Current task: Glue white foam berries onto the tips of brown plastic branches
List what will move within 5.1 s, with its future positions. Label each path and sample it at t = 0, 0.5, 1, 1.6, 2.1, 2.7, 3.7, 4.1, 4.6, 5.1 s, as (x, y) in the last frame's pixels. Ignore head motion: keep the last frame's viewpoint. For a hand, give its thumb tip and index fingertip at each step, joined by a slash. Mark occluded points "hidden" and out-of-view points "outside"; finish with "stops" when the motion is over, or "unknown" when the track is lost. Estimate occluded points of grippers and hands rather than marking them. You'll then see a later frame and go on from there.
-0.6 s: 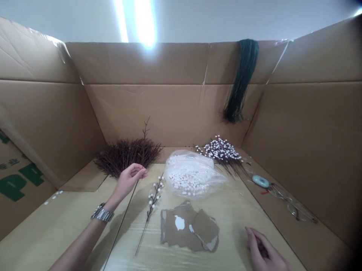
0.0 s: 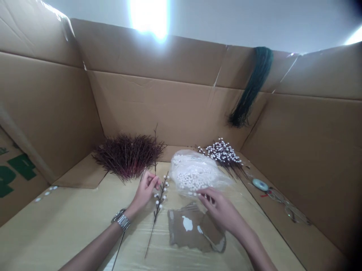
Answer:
bare brown plastic branch: (156, 160) (166, 163) (190, 179) (198, 193) (195, 189) (194, 188) (194, 188) (188, 180) stops
small cardboard piece: (212, 231) (212, 231) (214, 227) (224, 222) (210, 222) (207, 219) (211, 220) (214, 220) (210, 220) (208, 220)
left hand: (159, 177)/(156, 181) (163, 182)/(163, 182) (178, 199)/(180, 209) (183, 208)/(181, 222) (181, 205)/(181, 219) (181, 205)/(183, 217) (182, 206)/(184, 215) (180, 203)/(183, 209) stops
right hand: (201, 195)/(196, 195) (202, 192)/(197, 190) (214, 230)/(216, 217) (224, 223)/(231, 208) (210, 218)/(208, 206) (209, 215)/(206, 204) (213, 217)/(211, 206) (218, 216)/(217, 212) (211, 214)/(210, 211) (210, 214)/(208, 211)

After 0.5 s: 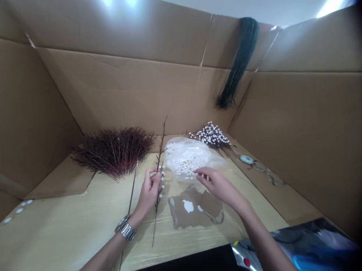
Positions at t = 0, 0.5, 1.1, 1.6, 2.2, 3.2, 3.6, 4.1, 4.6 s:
bare brown plastic branch: (160, 154) (186, 166) (196, 178) (192, 174) (191, 174) (191, 174) (184, 167) stops
small cardboard piece: (212, 205) (212, 205) (221, 199) (210, 202) (206, 200) (211, 200) (213, 199) (209, 200) (207, 200)
left hand: (159, 174)/(159, 174) (177, 188)/(180, 196) (183, 194)/(182, 208) (181, 193)/(182, 205) (181, 193)/(183, 203) (181, 193)/(184, 201) (179, 190)/(183, 195) stops
right hand: (199, 176)/(194, 175) (213, 207)/(213, 196) (222, 200)/(226, 186) (209, 199)/(206, 188) (208, 196)/(204, 187) (212, 197)/(209, 187) (216, 195)/(214, 192) (209, 195)/(208, 192) (208, 195)/(206, 193)

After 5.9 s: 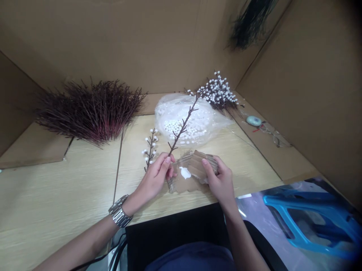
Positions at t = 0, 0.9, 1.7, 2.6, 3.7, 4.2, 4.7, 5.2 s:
bare brown plastic branch: (179, 133) (170, 124) (171, 125) (176, 128) stops
small cardboard piece: (202, 166) (209, 148) (200, 145) stops
left hand: (172, 158)/(176, 164) (166, 159)/(171, 167) (166, 161)/(171, 170) (169, 160)/(176, 164) stops
right hand: (204, 160)/(203, 161) (207, 147)/(206, 140) (199, 143)/(201, 133) (204, 144)/(205, 137) (202, 145)/(205, 140) stops

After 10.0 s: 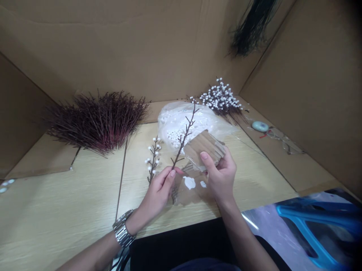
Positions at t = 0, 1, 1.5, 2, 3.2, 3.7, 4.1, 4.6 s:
bare brown plastic branch: (184, 140) (183, 140) (182, 139) (184, 140) (184, 139) (184, 140) (186, 140) (184, 148)
small cardboard piece: (204, 151) (206, 150) (210, 149) (215, 148) (215, 147) (218, 148) (244, 126) (213, 124)

